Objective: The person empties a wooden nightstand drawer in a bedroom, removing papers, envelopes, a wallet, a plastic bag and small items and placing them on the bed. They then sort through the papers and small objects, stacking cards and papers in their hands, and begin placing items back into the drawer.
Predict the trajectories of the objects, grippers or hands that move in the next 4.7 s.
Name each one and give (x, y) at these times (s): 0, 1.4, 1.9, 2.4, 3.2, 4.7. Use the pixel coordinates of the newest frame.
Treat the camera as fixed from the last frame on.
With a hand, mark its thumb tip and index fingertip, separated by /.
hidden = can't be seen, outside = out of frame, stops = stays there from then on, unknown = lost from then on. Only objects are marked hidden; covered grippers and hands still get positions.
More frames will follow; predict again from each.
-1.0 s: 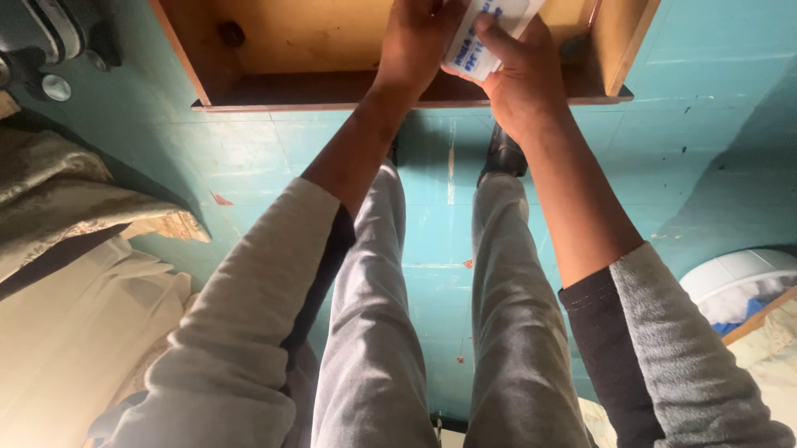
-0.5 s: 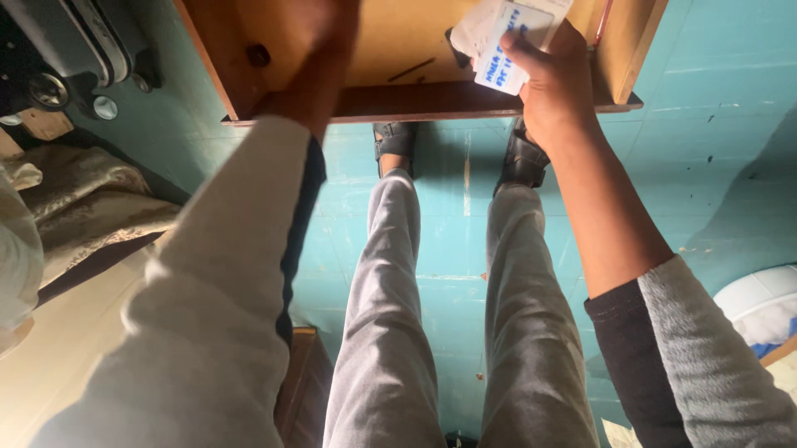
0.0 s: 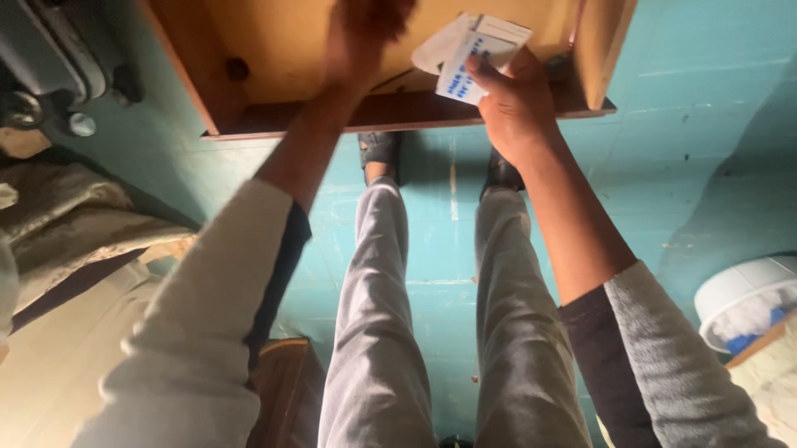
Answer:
stack of white cards and papers with blue writing: (473, 56) (540, 150) (545, 183) (517, 183) (525, 187) (506, 182)
right hand: (469, 60)/(474, 29) (540, 156)/(543, 128) (544, 188)/(547, 156) (515, 188)/(515, 157) (524, 191)/(528, 154) (504, 187)/(505, 156)

